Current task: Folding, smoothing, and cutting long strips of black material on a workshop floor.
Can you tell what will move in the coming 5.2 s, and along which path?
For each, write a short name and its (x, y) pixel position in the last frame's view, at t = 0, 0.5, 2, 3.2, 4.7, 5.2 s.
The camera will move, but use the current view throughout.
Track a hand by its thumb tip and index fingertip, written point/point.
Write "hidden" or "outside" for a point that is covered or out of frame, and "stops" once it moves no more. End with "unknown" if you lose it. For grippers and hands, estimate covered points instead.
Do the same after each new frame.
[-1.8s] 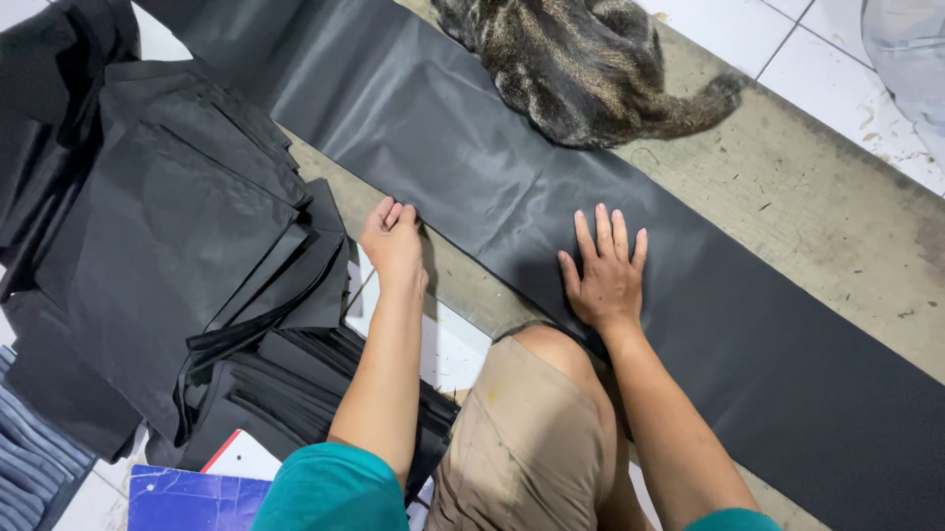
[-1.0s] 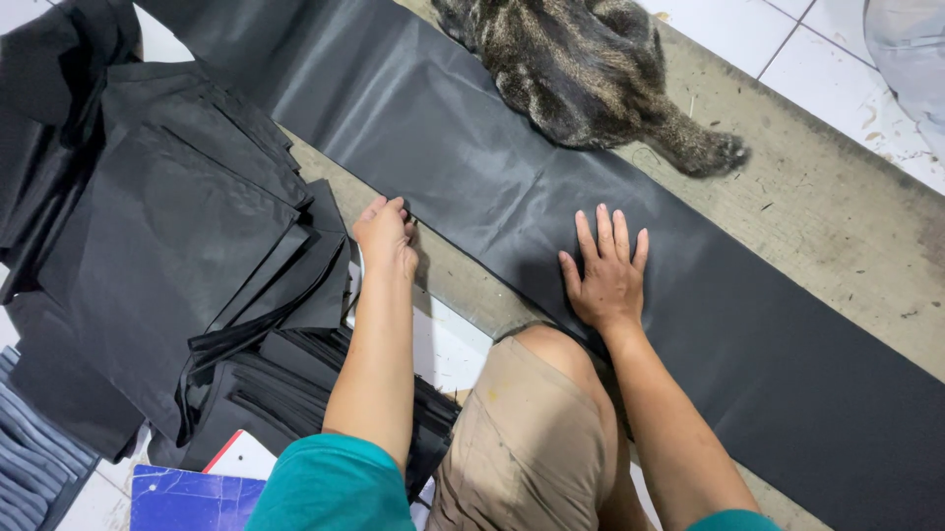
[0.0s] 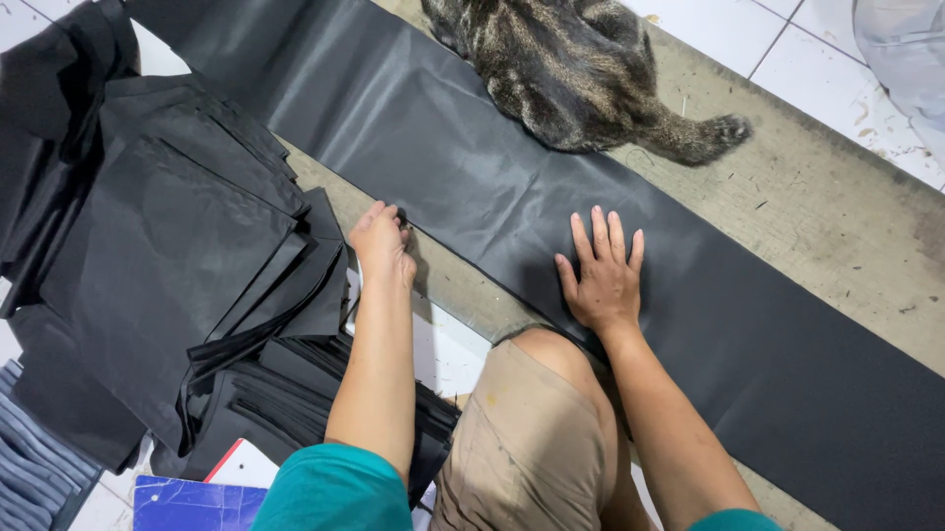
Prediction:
left hand: (393, 206)/(379, 203) (396, 205)/(381, 203) (382, 146)/(372, 143) (343, 126)/(320, 129) (464, 64)/(459, 55) (496, 164)/(467, 104)

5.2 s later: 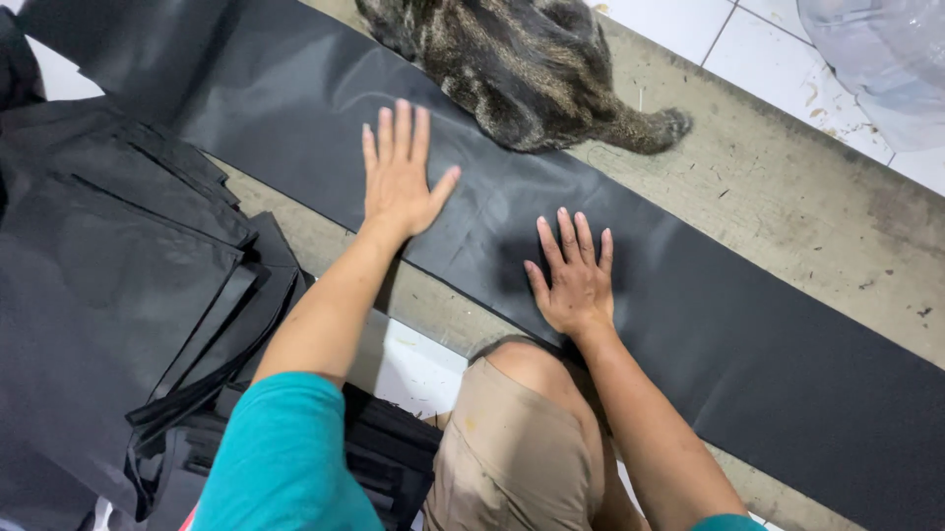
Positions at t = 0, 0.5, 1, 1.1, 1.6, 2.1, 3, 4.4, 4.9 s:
long black fabric strip: (529, 239) (533, 244) (495, 223) (500, 222) (514, 211) (511, 207) (507, 210) (526, 251) (520, 244)
left hand: (457, 172)/(422, 110) (425, 143)/(373, 101) (336, 109)/(274, 95) (256, 88)/(198, 85) (135, 76)/(114, 101) (134, 96)/(106, 111) (154, 114)/(115, 102) (429, 207)/(421, 156) (437, 210)/(426, 158)
right hand: (527, 265)/(539, 223) (535, 273)/(549, 227) (466, 234)/(470, 187) (464, 230)/(469, 181) (467, 227)/(469, 174) (464, 223)/(464, 170) (464, 223)/(464, 170) (574, 269)/(583, 238) (504, 163)/(502, 138)

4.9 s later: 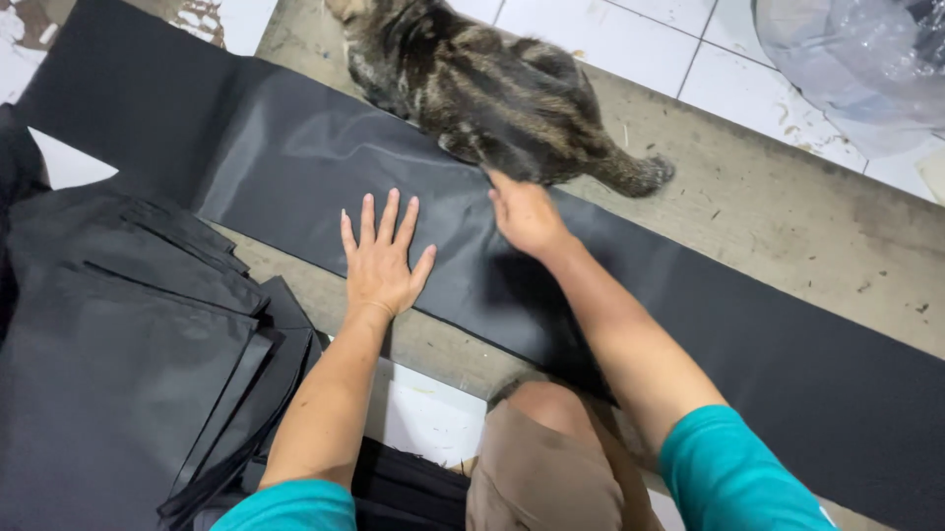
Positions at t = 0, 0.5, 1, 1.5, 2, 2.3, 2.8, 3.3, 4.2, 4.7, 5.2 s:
long black fabric strip: (517, 273) (516, 272) (516, 270) (515, 268) (516, 269) (513, 267) (512, 268) (562, 277) (637, 310) (618, 309) (617, 315)
left hand: (432, 250)/(415, 202) (435, 251)/(417, 204) (433, 250)/(414, 202) (431, 251)/(413, 203) (433, 252)/(405, 200) (433, 253)/(405, 200) (436, 253)/(416, 200) (449, 248)/(430, 193) (680, 391)/(702, 331) (679, 377)/(683, 320) (678, 377)/(686, 322)
right hand: (491, 198)/(486, 175) (496, 170)/(482, 174) (480, 173)/(482, 161) (479, 159)/(488, 163) (482, 162)/(496, 165) (463, 173)/(488, 168) (462, 194)/(483, 171) (671, 307)/(690, 267) outside (944, 458)/(936, 460) outside/(941, 462)

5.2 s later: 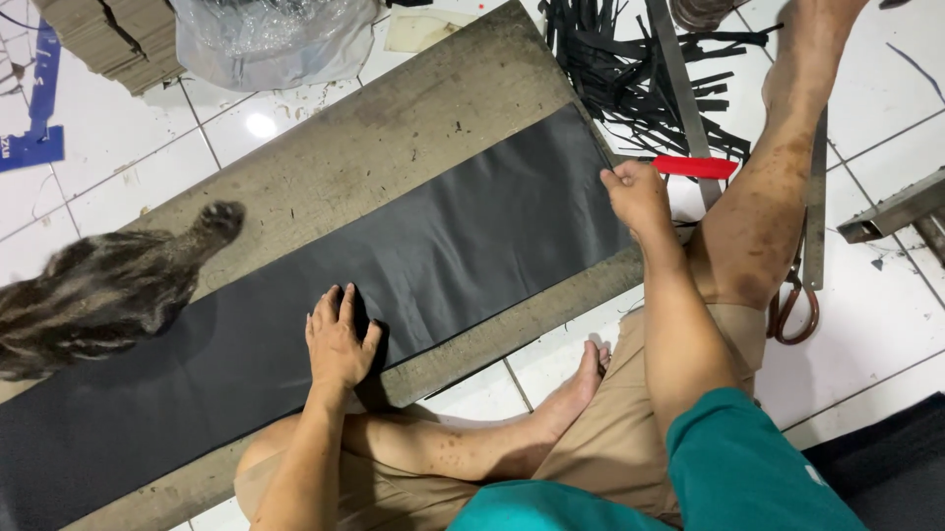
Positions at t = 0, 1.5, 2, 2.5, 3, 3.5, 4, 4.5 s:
long black fabric strip: (288, 339) (292, 346) (292, 350) (281, 346) (288, 341) (292, 349) (300, 302) (300, 302)
left hand: (376, 326)/(351, 289) (351, 326)/(303, 301) (358, 322)/(314, 299) (370, 326)/(336, 294) (351, 320)/(322, 293) (197, 403)/(157, 409) (225, 439)/(199, 445) outside
right hand: (602, 177)/(609, 180) (615, 185)/(621, 175) (613, 187)/(614, 187) (494, 232)/(496, 190) (398, 309)/(392, 268) (399, 313)/(392, 272) (401, 298)/(399, 253) (371, 328)/(368, 291)

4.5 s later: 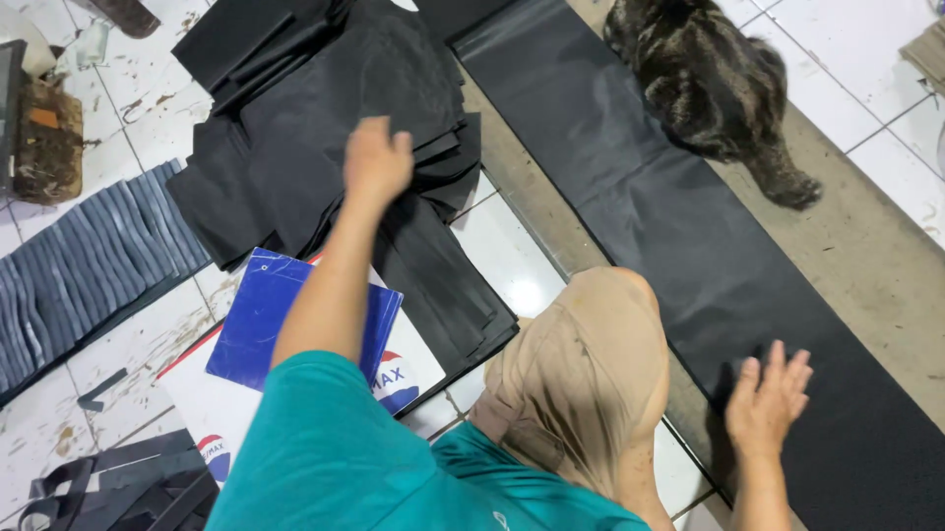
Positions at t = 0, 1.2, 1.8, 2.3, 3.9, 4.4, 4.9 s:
long black fabric strip: (332, 125) (476, 170) (648, 333) (692, 364) (670, 314) (714, 285) (712, 296)
left hand: (401, 138)/(384, 120) (475, 242)/(515, 194) outside/(776, 424) outside/(824, 484) unknown
right hand: (754, 363)/(779, 345) (733, 347)/(692, 313) (761, 463)/(761, 424) (784, 491)/(804, 471) outside outside outside

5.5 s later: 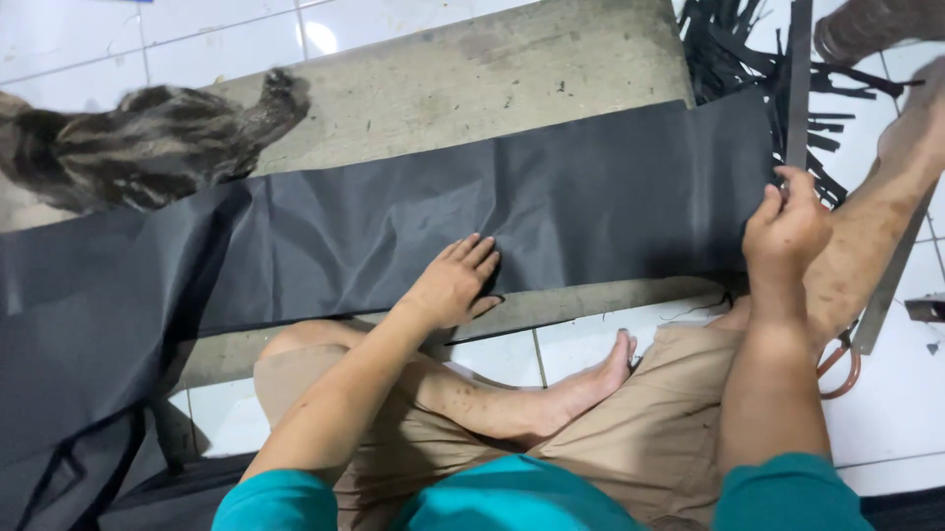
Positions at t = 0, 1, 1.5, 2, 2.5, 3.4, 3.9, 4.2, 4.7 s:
long black fabric strip: (369, 243) (346, 240) (335, 245) (402, 230) (381, 235) (416, 232) (428, 229) (423, 225) (423, 220)
left hand: (492, 296)/(493, 249) (540, 223)/(548, 224) (442, 201)/(448, 190) (27, 191)/(51, 170) (575, 183)/(594, 146) (359, 259)/(331, 228) (348, 257)/(318, 229) (329, 258)/(297, 230) (290, 269)/(265, 233)
right hand: (772, 195)/(775, 173) (555, 236)/(566, 219) (691, 200)/(694, 185) (755, 187)/(760, 167) (682, 173)/(643, 174) (728, 193)/(746, 179) (752, 195)/(756, 194) (743, 195)/(742, 205) (763, 185)/(767, 187)

